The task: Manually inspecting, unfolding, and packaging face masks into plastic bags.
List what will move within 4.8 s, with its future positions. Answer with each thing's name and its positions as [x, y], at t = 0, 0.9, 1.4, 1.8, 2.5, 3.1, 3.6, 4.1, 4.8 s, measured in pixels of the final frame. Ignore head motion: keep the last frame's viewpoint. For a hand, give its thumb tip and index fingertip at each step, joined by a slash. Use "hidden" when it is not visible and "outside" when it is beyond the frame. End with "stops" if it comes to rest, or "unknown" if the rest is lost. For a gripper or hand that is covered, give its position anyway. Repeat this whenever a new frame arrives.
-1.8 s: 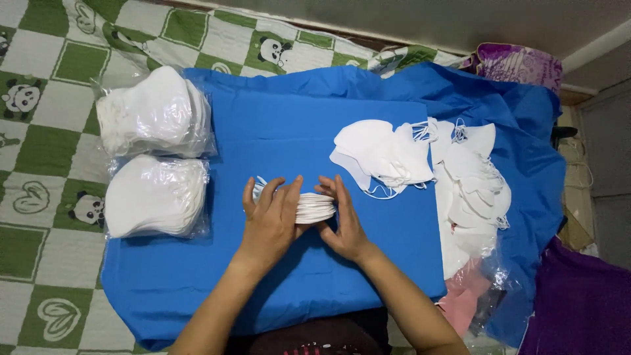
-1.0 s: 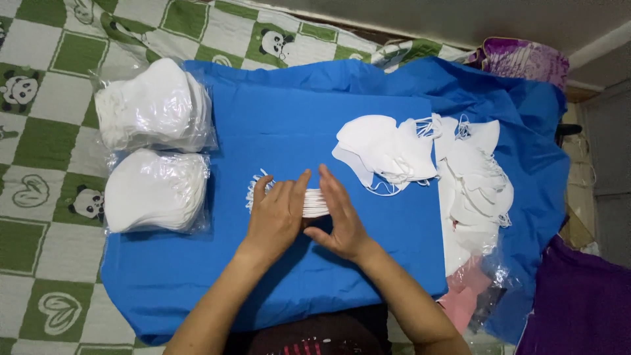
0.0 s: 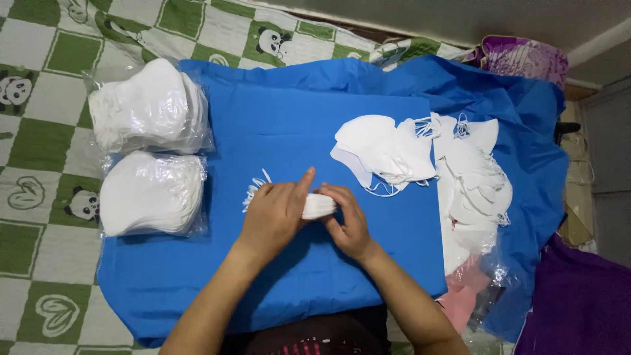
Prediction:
stack of white face masks: [306, 205] [308, 221] [309, 219] [311, 220] [311, 219] [310, 219] [310, 219] [309, 220] [306, 226]
left hand: [317, 210]/[312, 168] [292, 228]/[288, 200] [294, 231]/[295, 193] [281, 227]/[293, 200] [287, 231]/[291, 204] [290, 234]/[292, 203] [291, 231]/[298, 209] [306, 219]/[308, 193] [308, 222]/[308, 195]
right hand: [320, 213]/[322, 188] [323, 207]/[336, 183] [326, 208]/[341, 187] [327, 224]/[345, 193] [318, 235]/[342, 199] [319, 233]/[343, 197] [316, 235]/[339, 199] [315, 236]/[336, 201] unknown

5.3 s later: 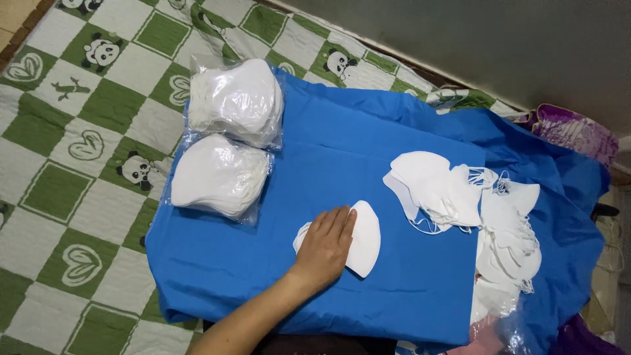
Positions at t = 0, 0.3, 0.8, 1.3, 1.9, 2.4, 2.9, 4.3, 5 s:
clear plastic bag: hidden hidden [534, 190] [360, 180] [363, 225] [343, 161] [364, 179] [368, 136] [341, 145]
clear plastic bag: hidden hidden [610, 167] [389, 147] [407, 165] [501, 315] [508, 324] stops
left hand: [350, 235]/[357, 210] [351, 236]/[357, 211] [358, 237]/[352, 186] [339, 202]/[331, 163] [319, 228]/[342, 194] [309, 184]/[319, 145] [327, 188]/[347, 158] [398, 211]/[399, 185] [320, 183]/[326, 186]

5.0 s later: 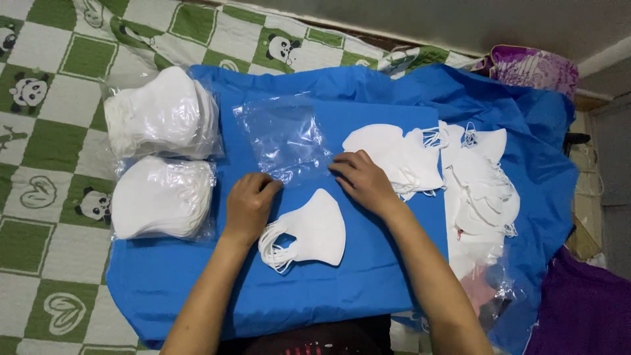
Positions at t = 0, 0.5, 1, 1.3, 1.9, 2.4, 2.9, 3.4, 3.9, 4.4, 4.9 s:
stack of white face masks: [313, 231] [313, 231] [313, 231] [313, 231] [313, 231] [313, 231] [310, 233] [308, 233] [313, 244] [313, 249] [304, 242]
clear plastic bag: [283, 140] [282, 143] [279, 144] [278, 143] [282, 144] [295, 151] [291, 156] [291, 156] [291, 156] [296, 158] [298, 165]
left hand: [275, 183]/[281, 184] [274, 183]/[275, 178] [270, 185]/[280, 175] [274, 200]/[301, 179] [265, 197]/[279, 185] [245, 204]/[260, 191] [329, 232]/[305, 193] [322, 231]/[302, 201] [327, 243]/[313, 213] [299, 187]/[303, 172] [296, 186]/[304, 179]
right hand: [338, 179]/[331, 168] [329, 168]/[334, 168] [327, 168]/[336, 166] [321, 167]/[323, 162] [335, 176]/[322, 173] [340, 191]/[325, 186] [345, 192]/[325, 187] [343, 196]/[330, 186] [347, 239]/[355, 198] [336, 244]/[341, 222] [326, 231]/[326, 209]

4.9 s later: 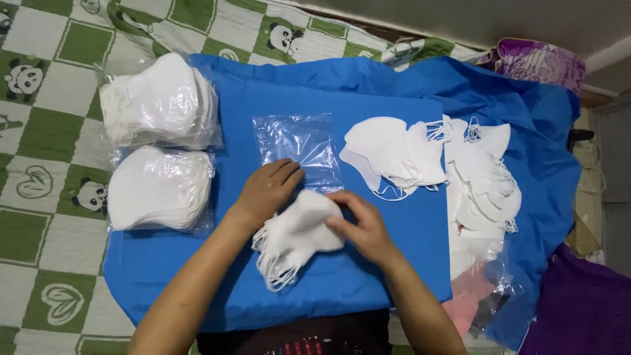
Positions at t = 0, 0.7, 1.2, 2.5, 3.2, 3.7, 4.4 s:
stack of white face masks: [303, 232] [307, 220] [305, 219] [309, 208] [306, 196] [309, 199] [307, 202]
clear plastic bag: [297, 154] [290, 153] [288, 154] [284, 153] [285, 144] [277, 159] [271, 159]
left hand: [294, 176]/[302, 169] [293, 174]/[297, 169] [294, 181]/[296, 178] [295, 186]/[300, 186] [266, 176]/[265, 176] [277, 194]/[276, 191] [275, 198]/[275, 197]
right hand: [324, 221]/[325, 199] [322, 208]/[324, 186] [322, 205]/[332, 178] [326, 193]/[335, 167] [329, 178]/[327, 161] [331, 185]/[332, 172] [312, 240]/[307, 204]

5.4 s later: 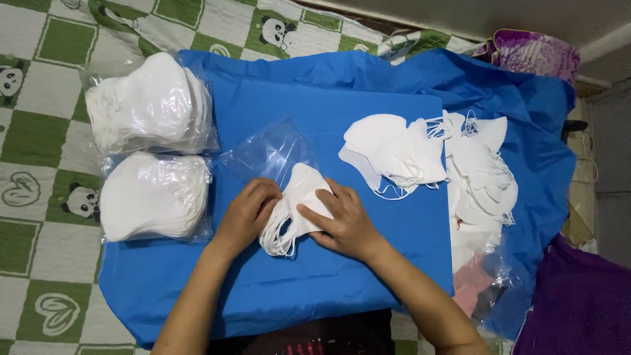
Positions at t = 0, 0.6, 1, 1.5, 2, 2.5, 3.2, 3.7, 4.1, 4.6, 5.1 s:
stack of white face masks: [300, 203] [295, 192] [294, 188] [293, 183] [290, 171] [290, 171] [288, 169] [288, 167] [289, 161] [288, 135] [289, 139]
clear plastic bag: [268, 161] [274, 152] [273, 152] [270, 148] [263, 146] [265, 145] [269, 144] [268, 144] [273, 142] [280, 133] [284, 140]
left hand: [277, 200]/[279, 200] [261, 195]/[263, 194] [262, 195]/[261, 194] [258, 193]/[261, 193] [256, 196]/[265, 185] [303, 198]/[294, 169] [274, 198]/[279, 184] [276, 176]/[278, 161] [286, 191]/[284, 163] [281, 163]/[277, 153] [273, 189]/[264, 162]
right hand: [307, 232]/[297, 209] [298, 217]/[288, 194] [301, 210]/[278, 187] [294, 201]/[269, 177] [291, 187]/[278, 160] [297, 200]/[291, 173] [298, 197]/[290, 177] [303, 193]/[281, 179] [310, 193]/[293, 181] [310, 196]/[300, 181] [291, 204]/[279, 188]

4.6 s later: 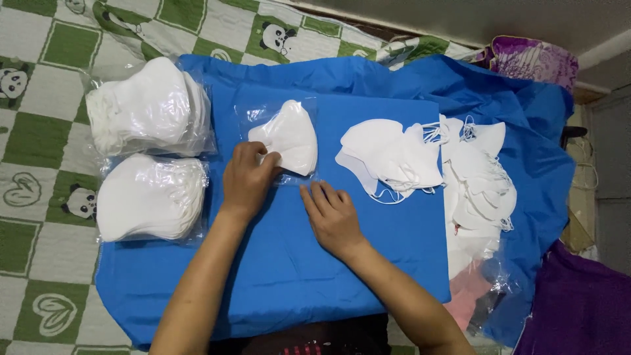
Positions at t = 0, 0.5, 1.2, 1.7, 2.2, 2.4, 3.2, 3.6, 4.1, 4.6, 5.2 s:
stack of white face masks: [287, 140] [288, 143] [300, 153] [299, 153] [300, 156] [298, 157] [295, 154] [291, 153] stops
clear plastic bag: [279, 138] [283, 144] [294, 153] [292, 156] [297, 158] [295, 160] [290, 158] [287, 157] [291, 156] [287, 159] [285, 158]
left hand: [280, 168]/[276, 157] [272, 194]/[263, 167] [272, 179]/[275, 166] [279, 192]/[278, 176] [274, 204]/[266, 178] [276, 203]/[263, 175] [266, 197]/[261, 172] [260, 195]/[251, 170] [255, 186]/[253, 178] [258, 193]/[258, 188] [254, 187]/[253, 193]
right hand: [308, 200]/[298, 186] [289, 208]/[277, 192] [290, 219]/[277, 204] [296, 192]/[292, 171] [279, 185]/[272, 156] [279, 173]/[267, 145] [274, 187]/[265, 183] [285, 184]/[279, 171] [297, 182]/[296, 172] [285, 181]/[291, 167] [294, 180]/[286, 171]

